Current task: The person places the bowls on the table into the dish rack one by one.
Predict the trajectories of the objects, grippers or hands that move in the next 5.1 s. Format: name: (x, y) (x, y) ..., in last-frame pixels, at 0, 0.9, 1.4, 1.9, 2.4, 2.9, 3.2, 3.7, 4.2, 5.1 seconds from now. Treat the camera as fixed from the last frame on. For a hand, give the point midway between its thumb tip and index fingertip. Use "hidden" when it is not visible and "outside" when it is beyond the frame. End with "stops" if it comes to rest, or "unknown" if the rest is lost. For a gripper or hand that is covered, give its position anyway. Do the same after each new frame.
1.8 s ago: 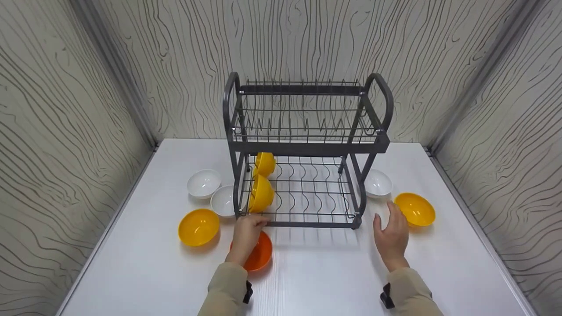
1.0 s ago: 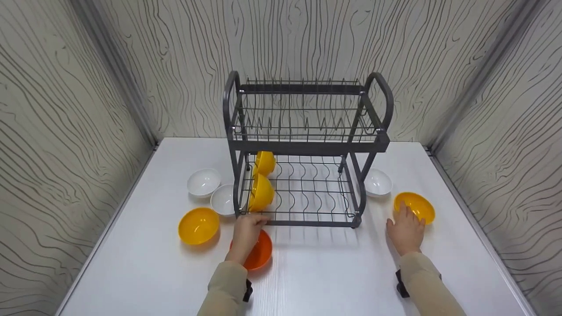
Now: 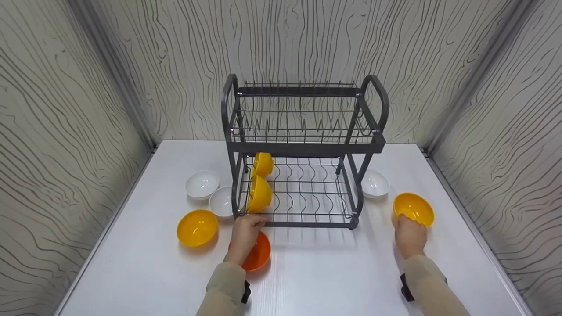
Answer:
yellow plastic bowl: (408, 204) (403, 194) (391, 189) (375, 190) (350, 193) (326, 206) (314, 212) (309, 215) (298, 216) (301, 221)
left hand: (273, 228) (273, 228) (273, 228) (276, 230) (291, 229) (298, 221) (300, 223) (295, 225) (287, 229) (295, 234)

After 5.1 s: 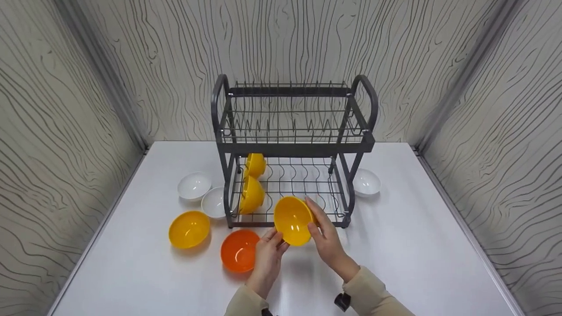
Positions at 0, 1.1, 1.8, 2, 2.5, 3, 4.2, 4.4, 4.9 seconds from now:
yellow plastic bowl: (294, 220) (298, 208) (293, 183) (288, 176) (279, 171) (275, 170) (269, 167) (268, 164) (264, 162)
right hand: (313, 219) (318, 200) (308, 175) (302, 168) (287, 163) (281, 163) (270, 162) (269, 162) (266, 162)

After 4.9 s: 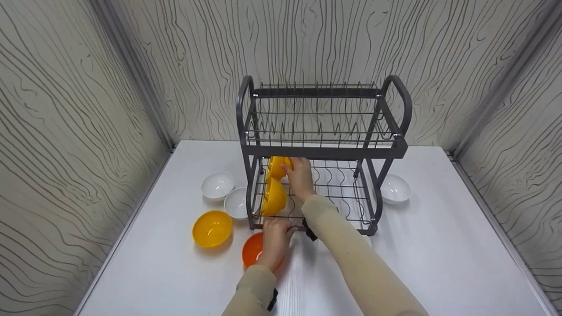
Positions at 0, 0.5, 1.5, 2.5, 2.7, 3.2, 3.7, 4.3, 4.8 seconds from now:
right hand: (289, 164) (288, 162) (289, 165) (287, 167) (287, 167) (287, 167) (291, 166) (293, 166) (301, 170)

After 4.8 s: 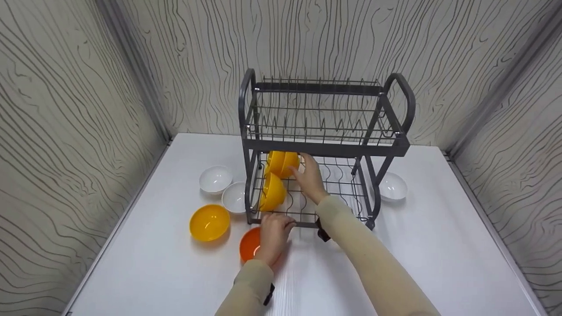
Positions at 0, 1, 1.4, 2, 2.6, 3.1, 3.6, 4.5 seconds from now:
right hand: (300, 165) (334, 192) (373, 200) (402, 201) (389, 198) (387, 202) (386, 204) (387, 214)

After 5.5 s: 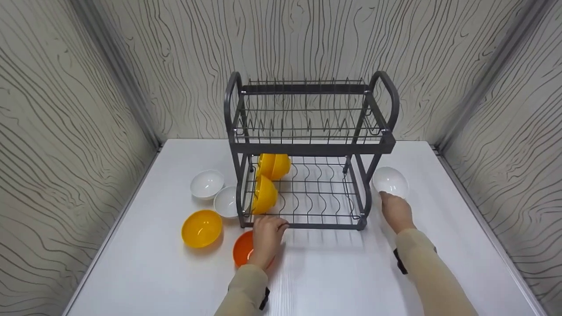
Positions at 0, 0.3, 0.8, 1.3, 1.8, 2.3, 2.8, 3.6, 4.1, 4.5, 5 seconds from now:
white plastic bowl: (390, 183) (392, 182) (391, 180) (393, 184) (391, 188) (377, 193) (346, 202) (320, 212) (311, 215) (313, 217) (314, 219)
left hand: (296, 231) (295, 231) (295, 231) (295, 231) (296, 231) (302, 224) (313, 215) (307, 221) (299, 227) (304, 231) (304, 233)
right hand: (388, 203) (390, 202) (392, 203) (394, 208) (392, 214) (379, 220) (351, 230) (332, 240) (332, 237) (342, 219) (337, 216)

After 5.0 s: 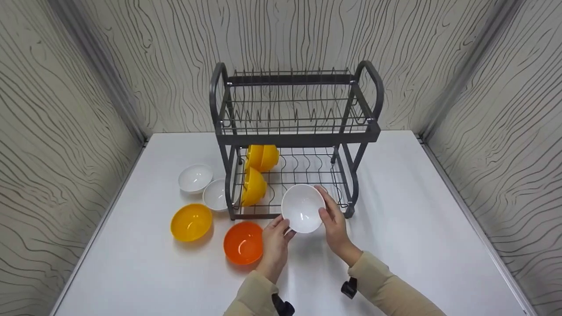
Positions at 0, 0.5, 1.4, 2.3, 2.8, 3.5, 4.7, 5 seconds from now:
white plastic bowl: (303, 208) (299, 205) (297, 194) (284, 181) (275, 182) (271, 181) stops
left hand: (294, 223) (290, 218) (287, 214) (283, 220) (281, 220) stops
right hand: (325, 205) (322, 201) (320, 189) (304, 177) (291, 179) (278, 183) (270, 187) (270, 188)

